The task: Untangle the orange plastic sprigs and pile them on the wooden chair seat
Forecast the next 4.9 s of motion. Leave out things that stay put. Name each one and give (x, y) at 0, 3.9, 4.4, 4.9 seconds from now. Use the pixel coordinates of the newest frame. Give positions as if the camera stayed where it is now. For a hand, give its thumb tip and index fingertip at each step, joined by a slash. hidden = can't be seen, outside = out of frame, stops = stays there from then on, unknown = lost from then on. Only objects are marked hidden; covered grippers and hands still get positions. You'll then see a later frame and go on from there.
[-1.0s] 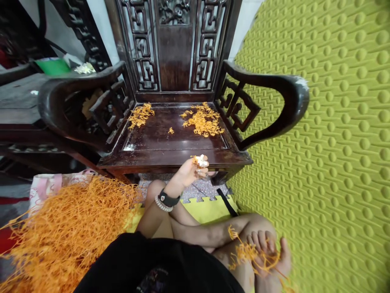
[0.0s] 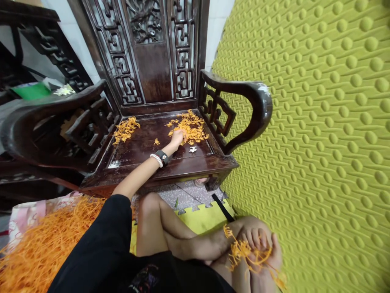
orange plastic sprig stem: (249, 252) (299, 280) (238, 228) (270, 291)
right hand: (273, 231)/(266, 249) (322, 235)/(319, 261) (243, 214)/(255, 228) (249, 252)/(277, 264)

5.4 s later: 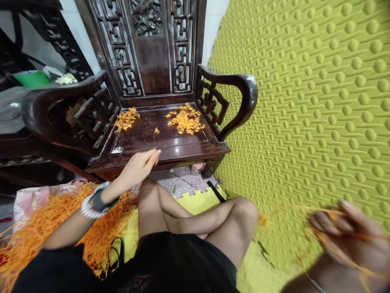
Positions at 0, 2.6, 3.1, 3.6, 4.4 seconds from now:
orange plastic sprig stem: hidden (229, 177) (220, 185) (141, 133) hidden
left hand: (159, 153)/(155, 162) (207, 140)/(214, 150) (209, 180)/(219, 182) (139, 129)/(133, 130) (66, 237)/(56, 240)

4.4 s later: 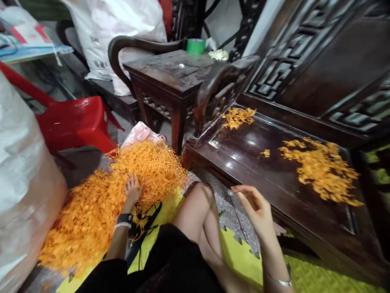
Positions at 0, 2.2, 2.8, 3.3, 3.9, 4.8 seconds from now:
branched orange plastic flower sprig: (238, 117) (258, 236) (274, 266) (287, 264) (266, 233) (307, 273)
left hand: (143, 179)/(137, 174) (259, 210)/(251, 205) unknown
right hand: (239, 195)/(237, 191) outside/(311, 265) (376, 279)/(335, 273) (328, 270)/(335, 265) outside/(281, 284) outside

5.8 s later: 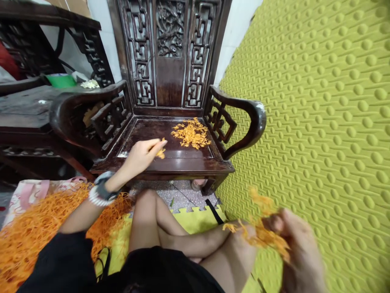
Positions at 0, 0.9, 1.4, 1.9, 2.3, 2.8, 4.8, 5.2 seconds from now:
branched orange plastic flower sprig: (261, 228) (221, 201) (208, 247) (221, 215) (229, 195) (222, 198) (276, 241) (220, 206)
left hand: (163, 142)/(158, 154) (222, 154)/(225, 150) (197, 225)/(181, 220) (186, 153)/(177, 163) (195, 135)/(198, 136) (199, 137)/(194, 135) (168, 158)/(160, 171) (218, 208)/(207, 214)
right hand: (283, 213)/(275, 233) (231, 182)/(225, 197) (216, 241)/(214, 256) unknown

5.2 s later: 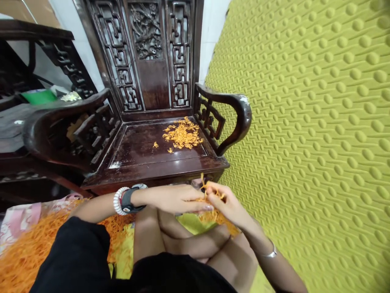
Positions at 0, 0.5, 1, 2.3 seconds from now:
branched orange plastic flower sprig: (213, 208) (210, 255) (245, 217) (159, 228)
right hand: (208, 194)/(214, 203) (200, 247)/(221, 257) (251, 203)/(250, 227) (155, 216)/(157, 223)

